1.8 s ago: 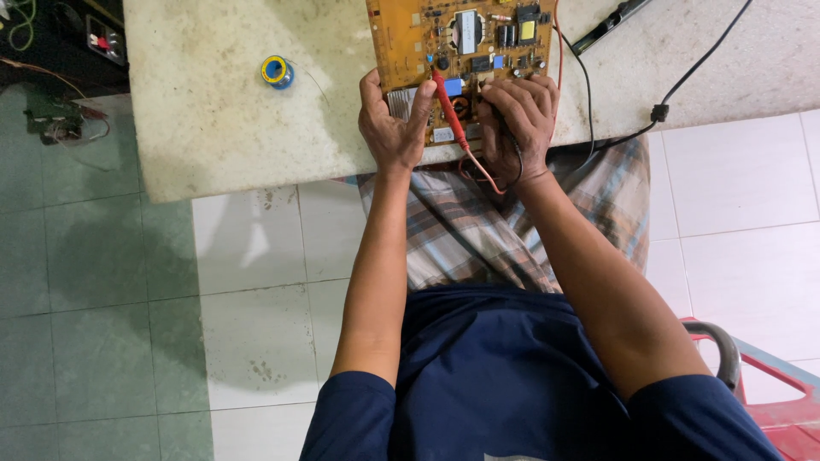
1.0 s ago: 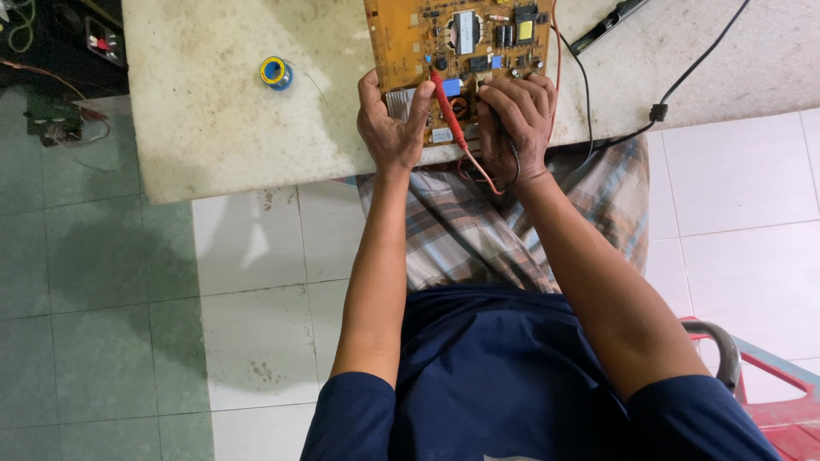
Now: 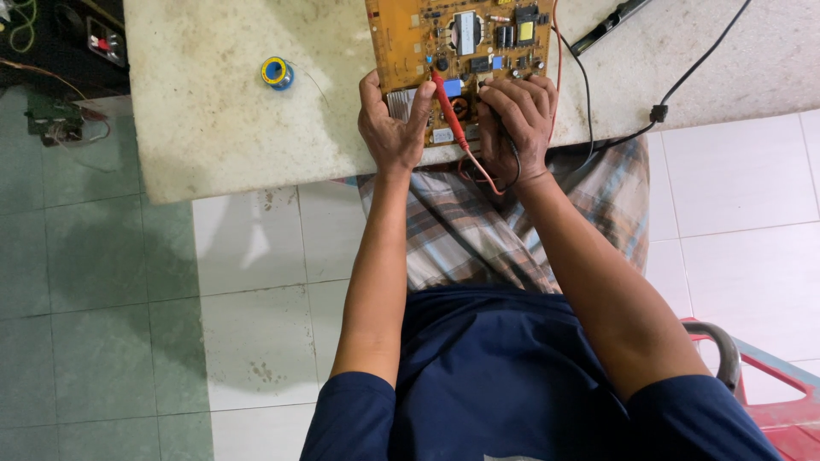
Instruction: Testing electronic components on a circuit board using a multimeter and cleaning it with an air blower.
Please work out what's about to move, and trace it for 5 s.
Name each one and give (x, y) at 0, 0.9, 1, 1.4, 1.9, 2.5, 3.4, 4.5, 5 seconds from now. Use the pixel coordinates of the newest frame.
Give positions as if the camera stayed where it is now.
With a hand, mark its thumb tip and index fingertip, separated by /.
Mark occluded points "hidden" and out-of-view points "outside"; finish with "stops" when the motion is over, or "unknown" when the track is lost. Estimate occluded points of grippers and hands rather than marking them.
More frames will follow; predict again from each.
black multimeter probe: (495, 115) (501, 117) (502, 117) (502, 118) (505, 118) (602, 67) (533, 100) (527, 100) (526, 99)
right hand: (485, 102)/(480, 94) (489, 104)/(486, 98) (489, 105)/(485, 98) (490, 102)/(488, 97) (493, 102)/(490, 96) (603, 59)/(599, 55) (523, 91)/(524, 85) (514, 87)/(517, 81) (514, 87)/(517, 80)

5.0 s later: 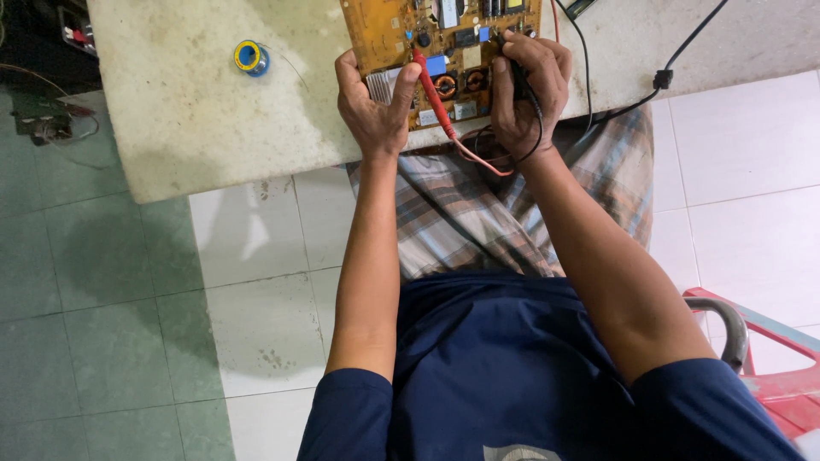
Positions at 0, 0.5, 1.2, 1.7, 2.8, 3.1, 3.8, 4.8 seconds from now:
orange-brown circuit board: (443, 47) (444, 49) (443, 49) (443, 48) (444, 46) (444, 43) (444, 41) (440, 29)
black multimeter probe: (515, 73) (517, 82) (516, 82) (516, 83) (515, 83) (537, 72) (545, 37) (548, 37)
right hand: (502, 61)/(504, 53) (504, 68)/(504, 67) (503, 63)/(501, 67) (502, 65)/(500, 68) (500, 66)/(501, 66) (530, 63)/(528, 55) (524, 30)/(528, 28) (527, 27)/(530, 34)

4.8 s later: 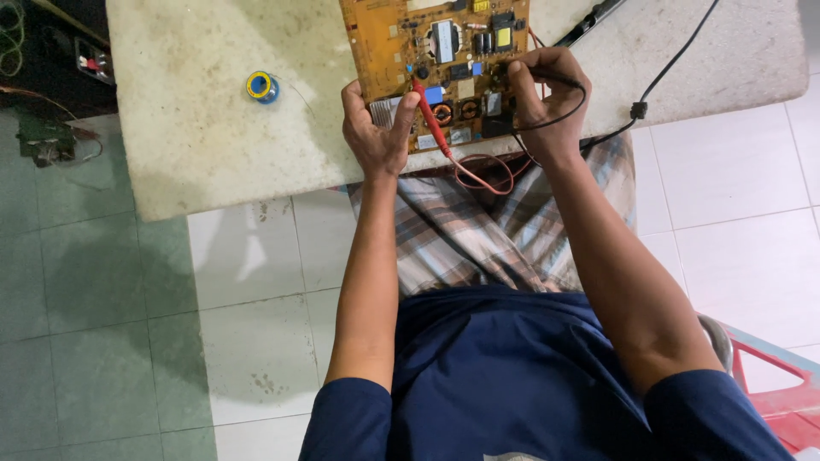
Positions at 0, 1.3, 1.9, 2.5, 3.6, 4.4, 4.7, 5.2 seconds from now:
orange-brown circuit board: (438, 64) (435, 55) (435, 33) (438, 37) (443, 14) (444, 33) (447, 63) (447, 66)
red multimeter probe: (430, 120) (430, 120) (427, 118) (431, 120) (435, 136) stops
black multimeter probe: (536, 72) (533, 75) (528, 78) (524, 79) (528, 85) (527, 90) stops
left hand: (412, 98)/(375, 88) (410, 95)/(375, 82) (410, 96)/(375, 81) (418, 95)/(374, 84) (419, 107)/(375, 88) (386, 102)/(374, 87) (373, 110)/(374, 89) (374, 110)/(375, 90)
right hand: (516, 63)/(520, 69) (514, 66)/(516, 69) (514, 69)/(514, 71) (507, 73)/(516, 68) (503, 73)/(516, 79) (506, 78)/(522, 85) stops

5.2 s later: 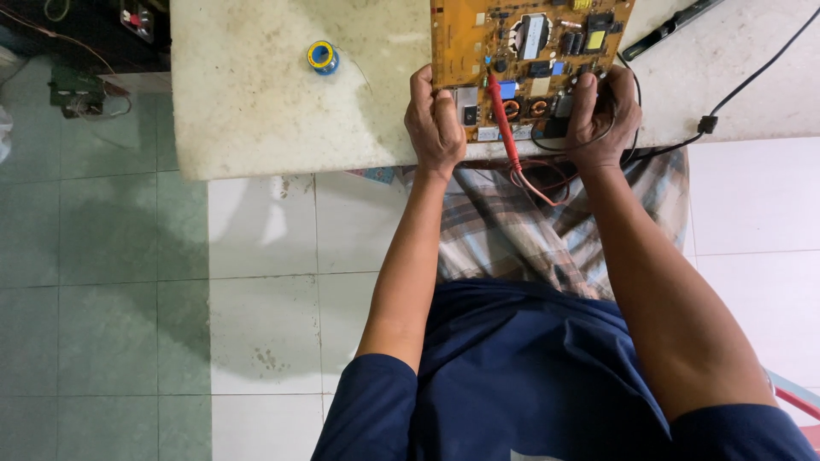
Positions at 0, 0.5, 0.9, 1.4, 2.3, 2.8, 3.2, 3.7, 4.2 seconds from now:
orange-brown circuit board: (525, 56) (526, 54) (526, 54) (526, 52) (527, 50) (527, 50) (525, 49) (521, 46) (498, 29)
red multimeter probe: (502, 123) (501, 124) (499, 124) (499, 124) (500, 124) (499, 124) (495, 125) (498, 96) (493, 58)
right hand: (589, 77)/(594, 90) (591, 77)/(592, 86) (589, 78)/(594, 91) (589, 78)/(597, 94) (590, 78)/(594, 89) (590, 78)/(594, 91) (590, 78)/(595, 87) (582, 71)/(584, 67) (585, 73)/(590, 48)

